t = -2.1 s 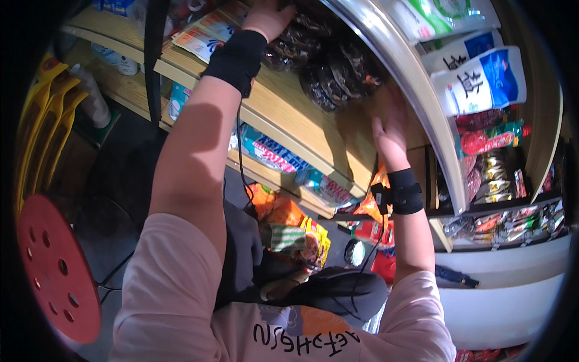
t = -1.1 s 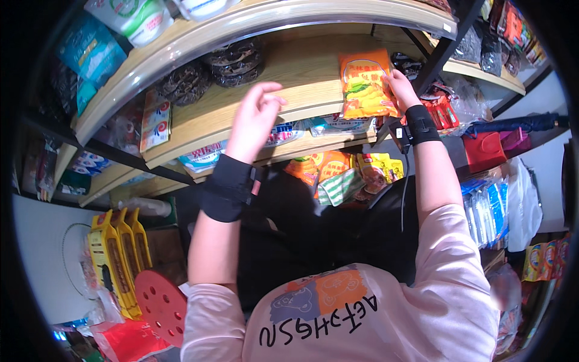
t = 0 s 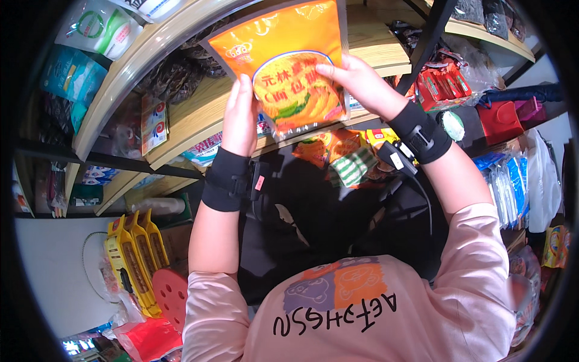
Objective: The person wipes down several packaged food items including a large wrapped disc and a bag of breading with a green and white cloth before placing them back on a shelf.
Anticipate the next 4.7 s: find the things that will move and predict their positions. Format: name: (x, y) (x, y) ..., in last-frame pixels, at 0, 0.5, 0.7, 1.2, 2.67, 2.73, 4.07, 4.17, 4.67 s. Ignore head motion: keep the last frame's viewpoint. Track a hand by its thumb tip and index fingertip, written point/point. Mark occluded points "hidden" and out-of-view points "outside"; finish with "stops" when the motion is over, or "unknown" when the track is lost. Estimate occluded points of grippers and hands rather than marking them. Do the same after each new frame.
orange bag of bread crumbs: (288, 72) (274, 57) (275, 49) (288, 21) hidden hidden hidden hidden hidden
orange bag of bread crumbs: (312, 150) (312, 150) (312, 150) (312, 150) (312, 150) (312, 150) (322, 157) (340, 179) (297, 175)
left hand: (239, 77)/(259, 68) (229, 61)/(242, 51) (232, 56)/(243, 50) (274, 43)/(269, 38) (289, 159)/(282, 157) (295, 156)/(288, 154) (279, 121)/(300, 135) (297, 125)/(329, 134) (289, 168)/(324, 170)
right hand: (317, 71)/(310, 69) (310, 60)/(307, 56) (312, 57)/(313, 62) (308, 19)/(306, 21) (319, 164)/(321, 165) (324, 171)/(326, 168) (322, 135)/(325, 139) (314, 171)/(320, 169) (334, 115)/(328, 103)

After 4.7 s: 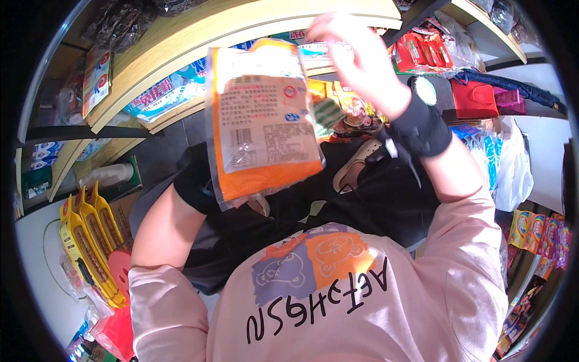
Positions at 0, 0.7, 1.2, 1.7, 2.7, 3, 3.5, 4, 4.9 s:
orange bag of bread crumbs: (262, 122) (241, 121) (249, 120) (279, 125) (257, 91) (249, 97) (271, 109) (248, 92) (224, 88)
green and white striped cloth: (327, 114) (308, 123) (298, 38) (291, 72) (286, 138) (297, 108) (298, 52) (276, 182) (389, 32)
left hand: (254, 111)/(296, 117) (211, 102)/(250, 94) (249, 82)/(285, 78) (272, 86)/(301, 85) (253, 66)/(287, 63) (248, 71)/(283, 66) (255, 73)/(291, 68) (255, 60)/(294, 57) (203, 51)/(276, 59)
right hand: (320, 49)/(313, 36) (317, 123)/(314, 116) (328, 46)/(320, 32) (315, 82)/(307, 75) (308, 178)/(284, 178) (307, 132)/(283, 125) (325, 57)/(304, 42) (291, 190)/(263, 188) (368, 33)/(347, 10)

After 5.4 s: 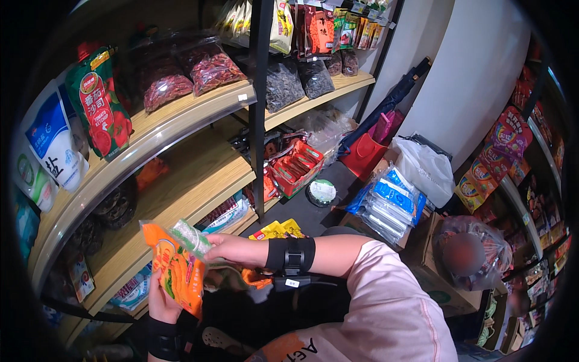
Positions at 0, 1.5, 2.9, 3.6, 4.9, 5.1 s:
orange bag of bread crumbs: (177, 269) (174, 266) (171, 262) (167, 262) (151, 179) (148, 181)
green and white striped cloth: (194, 241) (232, 322) (237, 326) (256, 258) hidden hidden
left hand: (159, 266)/(173, 254) (148, 258)/(165, 247) (145, 255)/(161, 245) (145, 255)/(151, 246) (138, 187)/(134, 188) (138, 189)/(131, 185)
right hand: (204, 257)/(191, 248) (244, 327)/(231, 331) (241, 312)/(224, 321) (256, 245)/(249, 244) (161, 168)/(167, 156) (156, 171)/(162, 162)

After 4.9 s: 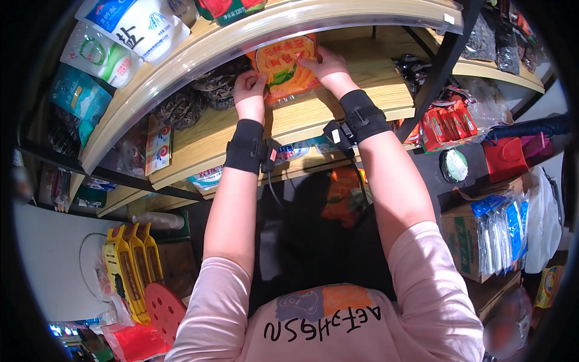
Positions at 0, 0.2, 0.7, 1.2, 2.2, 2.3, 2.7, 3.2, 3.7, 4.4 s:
wrapped seaweed disc with green and white label: (454, 166) (454, 166) (454, 166) (454, 166) (456, 168) (456, 169) (457, 172) (456, 173) (425, 179) (311, 196)
left hand: (264, 72)/(257, 71) (262, 74)/(255, 69) (277, 82)/(274, 71) (314, 91)/(318, 84) (345, 192)/(344, 181) (346, 192)/(344, 181) (348, 193)/(347, 184) (332, 196)/(333, 189) (324, 195)/(324, 186) (252, 158)/(287, 154)
right hand: (300, 59)/(311, 49) (292, 60)/(303, 53) (287, 81)/(293, 59) (365, 112)/(358, 112) (442, 175)/(447, 174) (440, 175)/(444, 176) (439, 180)/(454, 170) (444, 178)/(455, 171) (433, 189)/(438, 187) (400, 186)/(357, 177)

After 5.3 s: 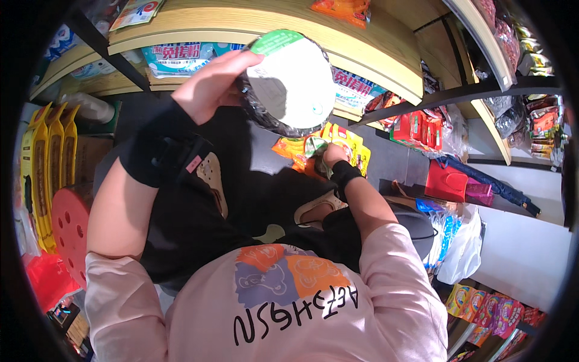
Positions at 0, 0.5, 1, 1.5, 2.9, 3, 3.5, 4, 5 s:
green and white striped cloth: (317, 149) (381, 79) (358, 123) (401, 81) (364, 108) (365, 113) (355, 120) (359, 122) (351, 112)
wrapped seaweed disc with green and white label: (288, 82) (328, 102) (336, 89) (335, 80) (296, 33) (255, 14) outside outside outside
left hand: (253, 47)/(263, 57) (299, 66)/(300, 68) (303, 70)/(308, 67) (293, 54)/(301, 51) (239, 48)/(258, 12) (215, 34)/(209, 1) unknown
right hand: (325, 148)/(328, 147) (399, 87)/(391, 63) (336, 154)/(320, 134) (398, 95)/(389, 77) (380, 112)/(364, 92) (372, 114)/(356, 98) (331, 114)/(323, 102) (335, 124)/(331, 105) (332, 127)/(324, 108)

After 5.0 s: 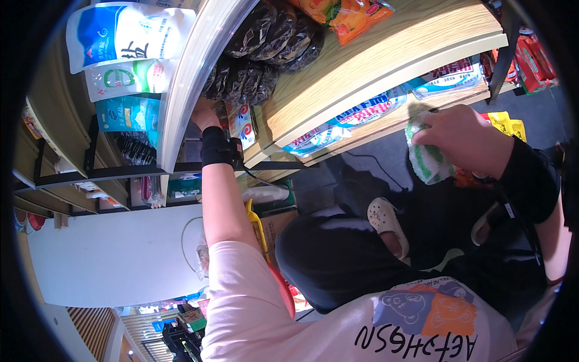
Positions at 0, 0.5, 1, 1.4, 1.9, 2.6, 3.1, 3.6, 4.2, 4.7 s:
orange bag of bread crumbs: (457, 154) (457, 154) (457, 154) (457, 147) (465, 153) (392, 147) (380, 128) (350, 158) (396, 177) (377, 168)
green and white striped cloth: (427, 147) (491, 136) (516, 140) (516, 145) (515, 144) (477, 139) (451, 131) (442, 108) (421, 69) (414, 121)
wrapped seaweed disc with green and white label: (215, 80) (224, 66) (224, 66) (224, 66) (224, 66) hidden hidden hidden hidden hidden
left hand: (211, 93)/(197, 90) (404, 131)/(409, 132) (449, 160)/(437, 153) (448, 160)/(436, 160) (457, 157)/(454, 155) (400, 167)/(404, 136) (389, 178)/(391, 154) (353, 148)/(373, 118) (412, 166)/(428, 151) (387, 145)/(406, 131)
right hand: (445, 151)/(425, 138) (495, 104)/(483, 100) (520, 111)/(509, 108) (520, 119)/(509, 115) (514, 114)/(505, 110) (481, 109)/(457, 103) (435, 104)/(430, 105) (421, 136)/(427, 122) (450, 86)/(420, 53) (443, 136)/(416, 121)

